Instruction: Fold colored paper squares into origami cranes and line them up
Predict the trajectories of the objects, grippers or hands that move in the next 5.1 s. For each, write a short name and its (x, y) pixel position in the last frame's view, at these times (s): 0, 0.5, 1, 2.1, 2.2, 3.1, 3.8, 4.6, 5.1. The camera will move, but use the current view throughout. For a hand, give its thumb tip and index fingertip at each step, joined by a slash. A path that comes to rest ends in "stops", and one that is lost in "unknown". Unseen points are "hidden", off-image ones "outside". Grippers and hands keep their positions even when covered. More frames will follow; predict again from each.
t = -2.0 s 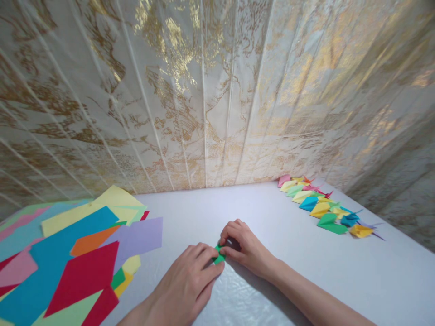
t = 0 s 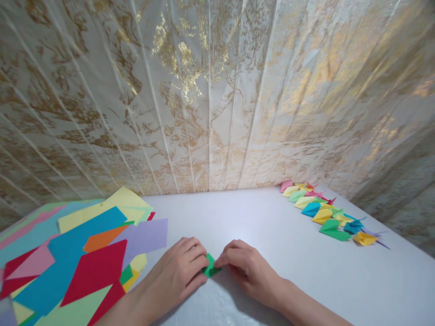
left hand: (206, 274)/(212, 273) (207, 275)/(216, 273) (206, 266)/(211, 275) (204, 260)/(209, 267) (204, 260)/(209, 267) (203, 257)/(206, 259) (202, 259)/(202, 264) (198, 261)/(202, 258) (199, 261)/(203, 259)
right hand: (233, 267)/(213, 273) (232, 263)/(216, 262) (225, 270)/(213, 275) (225, 274)/(214, 275) (225, 274)/(215, 275) (223, 282)/(208, 286) (227, 285)/(206, 282) (213, 287)/(204, 280) (222, 284)/(219, 294)

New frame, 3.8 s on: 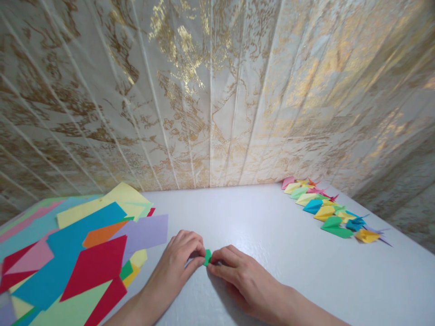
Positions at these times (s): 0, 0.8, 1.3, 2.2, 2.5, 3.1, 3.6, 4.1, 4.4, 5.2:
small folded green origami paper: (207, 257) (206, 255) (207, 260) (206, 260) (207, 260) (216, 264) (213, 258) (219, 259) (212, 258) (208, 263)
left hand: (202, 256)/(203, 261) (198, 257)/(202, 254) (199, 258)/(203, 255) (189, 261)/(204, 256) (191, 262)/(200, 266) (213, 258)/(211, 265) (209, 258)/(214, 257) (206, 261)/(205, 272) (202, 258)/(199, 268) (197, 273)/(212, 269)
right hand: (228, 281)/(206, 279) (213, 283)/(204, 277) (223, 280)/(219, 290) (229, 277)/(221, 289) (232, 277)/(213, 279) (214, 255)/(220, 270) (218, 251)/(220, 260) (217, 260)/(220, 266) (219, 258)/(212, 250) (214, 258)/(214, 260)

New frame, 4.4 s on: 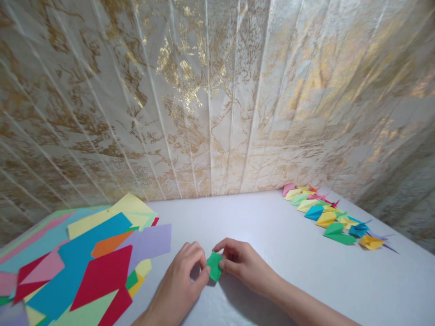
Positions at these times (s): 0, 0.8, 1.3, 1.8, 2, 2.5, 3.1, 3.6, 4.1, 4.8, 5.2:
small folded green origami paper: (214, 266) (211, 272) (211, 270) (213, 267) (214, 266) (213, 266) (210, 267) (208, 269) (207, 270) (207, 251) (209, 255)
left hand: (205, 267)/(202, 277) (200, 282)/(215, 278) (201, 271)/(212, 274) (209, 259)/(212, 262) (209, 258)/(212, 260) (207, 256)/(211, 260) (206, 258)/(210, 261) (207, 245)/(210, 250) (208, 250)/(207, 258) (218, 257)/(218, 250) (218, 259)/(216, 258)
right hand: (222, 266)/(215, 258) (216, 267)/(217, 269) (225, 264)/(219, 268) (220, 260)/(215, 264) (220, 258)/(213, 263) (220, 259)/(214, 259) (216, 261)/(215, 261) (212, 262)/(213, 260) (209, 262)/(212, 261) (213, 254)/(204, 245) (215, 253)/(206, 252)

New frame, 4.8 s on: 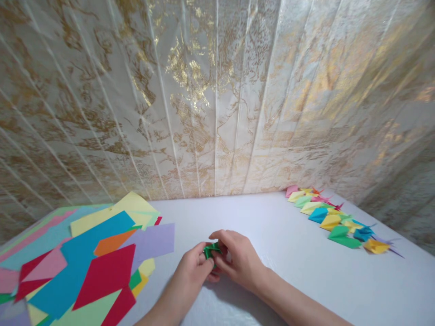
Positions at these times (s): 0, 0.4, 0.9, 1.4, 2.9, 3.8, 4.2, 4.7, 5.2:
small folded green origami paper: (211, 251) (214, 255) (215, 256) (212, 255) (219, 256) (214, 253) (213, 256) stops
left hand: (224, 257)/(223, 250) (223, 259)/(220, 258) (224, 259)/(219, 261) (219, 246)/(217, 261) (228, 268)/(230, 253) (216, 245)/(222, 249) (214, 249)/(219, 242) (216, 253)/(221, 247) (216, 252)/(220, 250)
right hand: (218, 254)/(208, 245) (219, 254)/(211, 252) (215, 251)/(211, 257) (216, 240)/(214, 240) (218, 235)/(226, 245) (216, 252)/(212, 232) (218, 261)/(215, 251) (219, 271)/(218, 257) (219, 269)/(221, 260)

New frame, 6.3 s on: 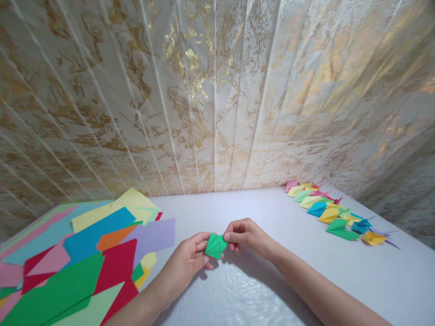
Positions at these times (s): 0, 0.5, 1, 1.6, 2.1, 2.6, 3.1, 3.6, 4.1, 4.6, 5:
small folded green origami paper: (215, 245) (214, 253) (210, 259) (209, 257) (213, 260) (212, 259) (210, 260) (210, 261) (209, 241) stops
left hand: (218, 257)/(221, 242) (203, 261)/(213, 262) (204, 268)/(214, 267) (205, 265)/(212, 271) (211, 253)/(213, 259) (211, 247)/(212, 255) (213, 245)/(211, 253) (210, 243)/(210, 250) (220, 246)/(223, 245) (218, 243)/(221, 246) (195, 248)/(205, 241)
right hand: (222, 238)/(227, 244) (226, 241)/(217, 242) (216, 270)/(213, 265) (216, 265)/(213, 270) (225, 252)/(220, 255) (216, 252)/(217, 253) (212, 254)/(213, 249) (210, 253)/(216, 250) (212, 244)/(207, 236) (208, 236)/(205, 243) (215, 242)/(206, 237)

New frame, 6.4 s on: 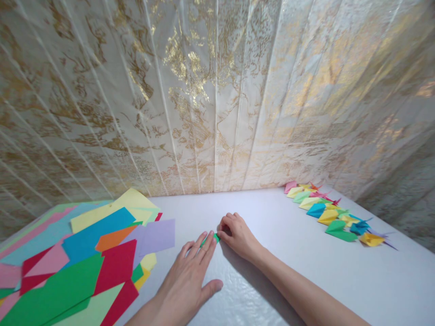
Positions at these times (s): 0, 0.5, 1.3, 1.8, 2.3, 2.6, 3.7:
left hand: (219, 281)/(217, 243) (218, 280)/(217, 242) (207, 280)/(204, 244) (208, 253)/(208, 241) (208, 242)/(212, 244) (208, 242)/(211, 242) (214, 236)/(211, 245)
right hand: (220, 232)/(220, 234) (217, 228)/(215, 224) (208, 234)/(203, 217) (231, 237)/(216, 238) (224, 240)/(218, 240) (224, 237)/(222, 240) (219, 236)/(222, 242)

